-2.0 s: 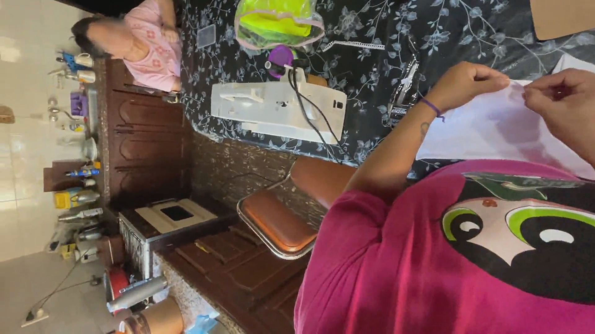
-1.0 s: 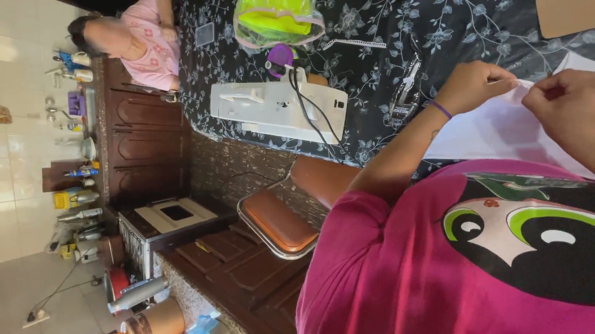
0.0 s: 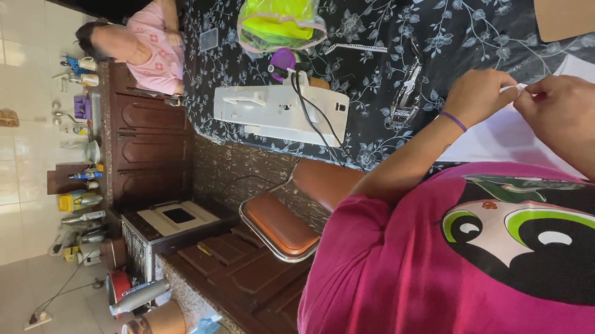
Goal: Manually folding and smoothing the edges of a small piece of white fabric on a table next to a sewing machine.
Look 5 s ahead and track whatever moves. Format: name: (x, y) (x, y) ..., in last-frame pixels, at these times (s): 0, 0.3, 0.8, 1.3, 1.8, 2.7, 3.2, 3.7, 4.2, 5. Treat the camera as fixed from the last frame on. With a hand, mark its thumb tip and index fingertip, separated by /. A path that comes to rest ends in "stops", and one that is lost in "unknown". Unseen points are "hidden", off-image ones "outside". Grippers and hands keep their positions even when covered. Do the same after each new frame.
white fabric piece: (507, 136) (509, 131) (509, 129) (508, 129) (510, 130) (511, 129) (500, 129) (508, 124) (505, 135) (505, 130)
left hand: (517, 90)/(515, 90) (516, 88)/(513, 82) (517, 85)/(511, 83) (517, 86)/(513, 86) (518, 86)/(520, 83) (510, 99)/(522, 80) (496, 101)/(515, 82) (465, 98)/(489, 75) (482, 119)/(483, 113) (497, 100)/(503, 93)
right hand: (526, 93)/(530, 99) (535, 80)/(529, 85) (533, 75)/(526, 82) (527, 77)/(525, 82) (529, 79)/(526, 83) (525, 84)/(526, 70) (507, 112)/(514, 89) (532, 89)/(538, 85) (517, 105)/(522, 103) (522, 108)/(534, 87)

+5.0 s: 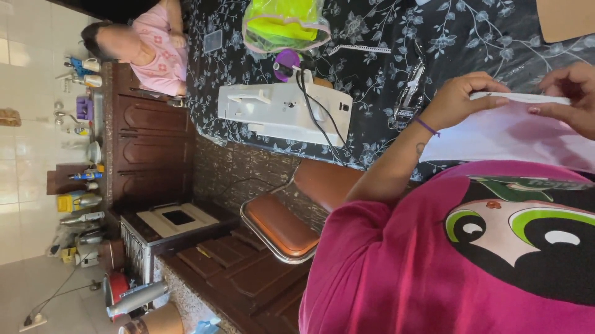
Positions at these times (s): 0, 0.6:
right hand: (528, 111)/(540, 90) (521, 101)/(525, 92)

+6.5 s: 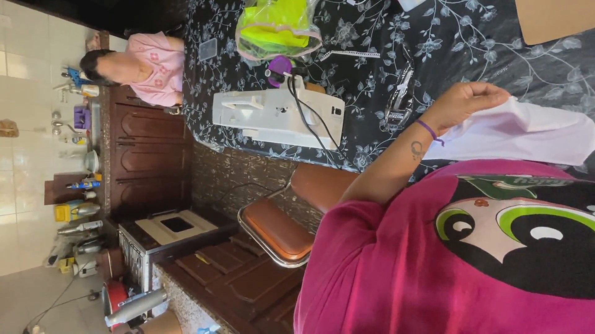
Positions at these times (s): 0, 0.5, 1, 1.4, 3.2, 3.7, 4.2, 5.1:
white fabric piece: (516, 133) (519, 132) (509, 128) (502, 132) (481, 123) (478, 128) (508, 125) (504, 131)
left hand: (503, 99)/(509, 96) (504, 99)/(511, 96) (508, 96)/(517, 95) (504, 99)/(513, 97) (492, 83)/(500, 79) (501, 90)/(489, 91) (510, 85)/(518, 79) (512, 97)/(519, 87)

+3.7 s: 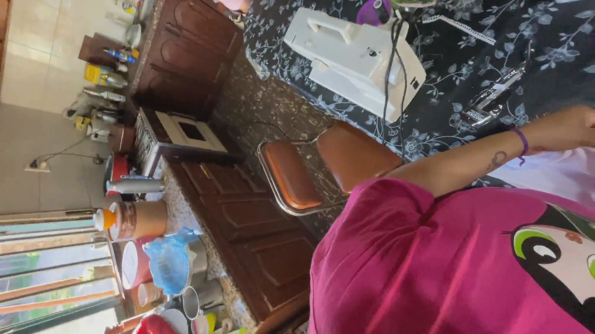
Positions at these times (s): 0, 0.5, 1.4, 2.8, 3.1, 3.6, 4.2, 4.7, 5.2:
white fabric piece: (553, 173) (591, 183) (588, 187) (588, 186) (589, 185) (591, 187) (589, 193) (591, 188) (591, 186)
left hand: outside/(591, 140) outside outside outside outside outside outside outside outside

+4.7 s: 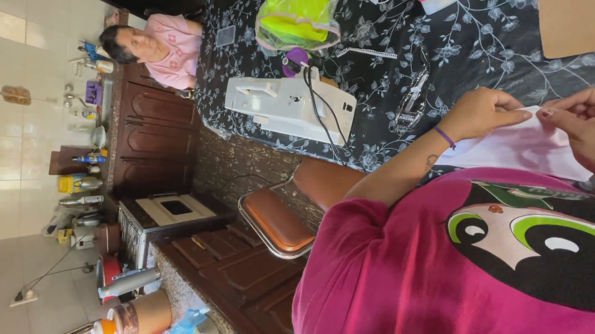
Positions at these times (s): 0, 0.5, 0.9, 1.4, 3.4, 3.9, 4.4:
white fabric piece: (519, 147) (520, 144) (522, 144) (522, 145) (555, 132) (516, 136) (514, 144)
left hand: (529, 116)/(522, 117) (529, 112)/(533, 110) (529, 112)/(541, 105) (525, 112)/(542, 112) (507, 119)/(512, 110) (485, 118)/(494, 110) (507, 130)/(513, 124)
right hand: (538, 109)/(542, 114) (547, 105)/(550, 106) (548, 109)/(549, 117) (550, 126)/(531, 107) unknown

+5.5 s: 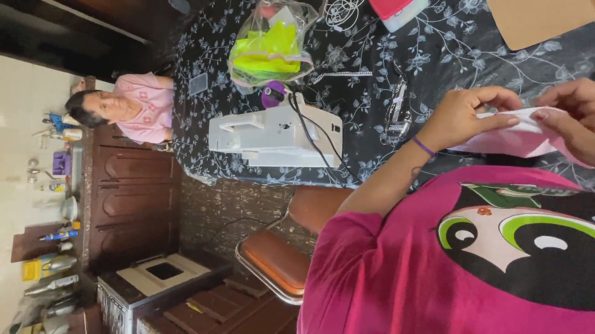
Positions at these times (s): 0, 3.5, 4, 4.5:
left hand: (516, 122)/(518, 110) (496, 131)/(501, 119) (505, 133)/(507, 129) (514, 112)/(515, 104)

